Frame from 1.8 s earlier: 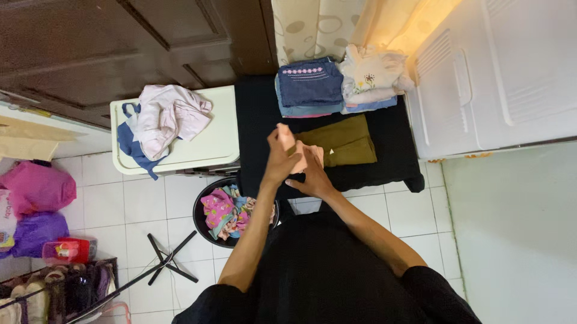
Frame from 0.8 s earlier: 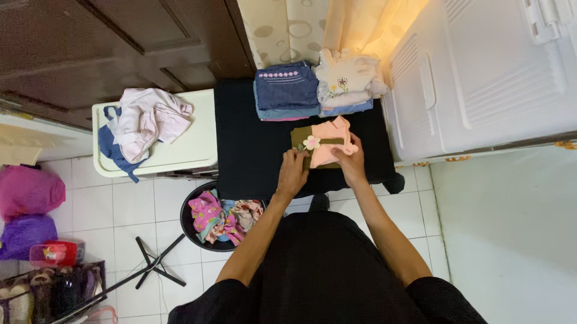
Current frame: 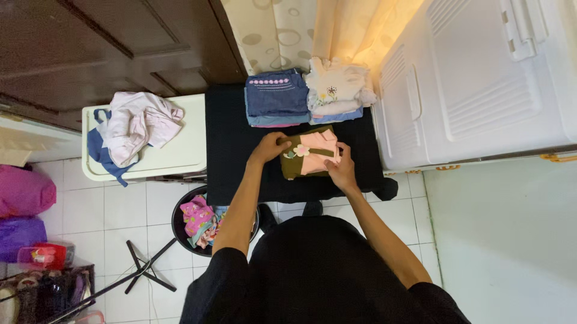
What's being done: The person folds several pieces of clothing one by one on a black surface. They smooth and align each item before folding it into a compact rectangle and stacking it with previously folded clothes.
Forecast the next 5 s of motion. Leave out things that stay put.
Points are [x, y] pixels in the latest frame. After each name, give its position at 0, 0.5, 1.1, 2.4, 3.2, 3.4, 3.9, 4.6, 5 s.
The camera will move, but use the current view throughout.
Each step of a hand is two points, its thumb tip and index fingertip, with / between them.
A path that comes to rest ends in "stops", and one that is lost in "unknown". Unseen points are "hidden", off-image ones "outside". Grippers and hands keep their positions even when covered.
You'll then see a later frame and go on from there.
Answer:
olive and peach dress with flower: [310, 152] [307, 153] [302, 144] [271, 87] [273, 87] [273, 89] [277, 87] stops
left hand: [291, 143]/[288, 137] [294, 154]/[278, 155] [279, 144]/[262, 129] [264, 88]/[258, 75] [263, 94]/[257, 82] [263, 91]/[256, 78] [217, 116]/[209, 105] [154, 162]/[137, 150] [153, 164]/[132, 147]
right hand: [326, 161]/[338, 144] [324, 153]/[342, 142] [324, 143]/[336, 124] [271, 91]/[274, 72] [271, 99]/[276, 80] [272, 99]/[276, 79] [240, 104]/[239, 83] [175, 143]/[167, 128] [184, 149]/[185, 140]

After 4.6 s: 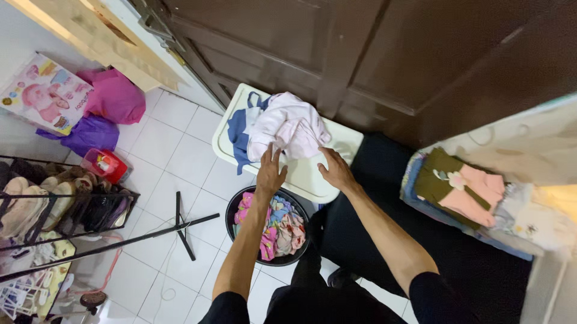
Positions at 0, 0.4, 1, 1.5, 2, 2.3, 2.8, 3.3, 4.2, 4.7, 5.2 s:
pale pink baby top: [288, 127] [289, 131] [290, 127] [324, 138] [472, 234] [509, 246] [548, 283] [541, 264] [431, 282] [441, 280] [422, 258]
left hand: [286, 168]/[279, 148] [282, 166]/[275, 141] [276, 162]/[274, 153] [325, 161]/[303, 128] [480, 190]/[484, 180] outside [525, 214]/[545, 214] [512, 208]/[527, 202] [361, 279]/[368, 271] [388, 248]/[384, 241] [384, 214]/[373, 198]
right hand: [319, 165]/[321, 147] [310, 164]/[314, 155] [315, 151]/[319, 150] [361, 127]/[358, 117] [509, 207]/[543, 179] [497, 280]/[510, 251] outside outside outside [493, 318]/[499, 312] [484, 282]/[489, 280]

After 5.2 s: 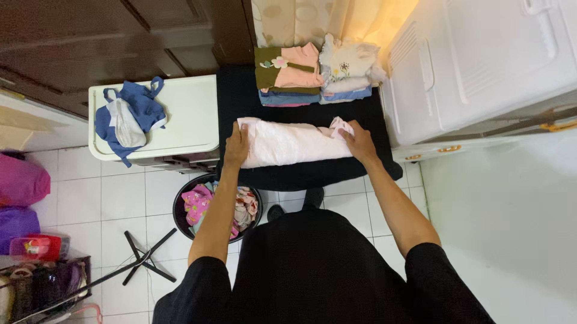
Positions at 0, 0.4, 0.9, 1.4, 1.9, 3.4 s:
left hand: [245, 126]/[237, 121] [249, 134]/[243, 134] [249, 123]/[243, 124] [260, 130]/[244, 130] [257, 124]/[240, 118] [250, 124]/[230, 120]
right hand: [341, 130]/[348, 127] [343, 120]/[349, 126] [340, 123]/[348, 127] [339, 132]/[351, 127] [341, 119]/[350, 116] [337, 122]/[337, 106]

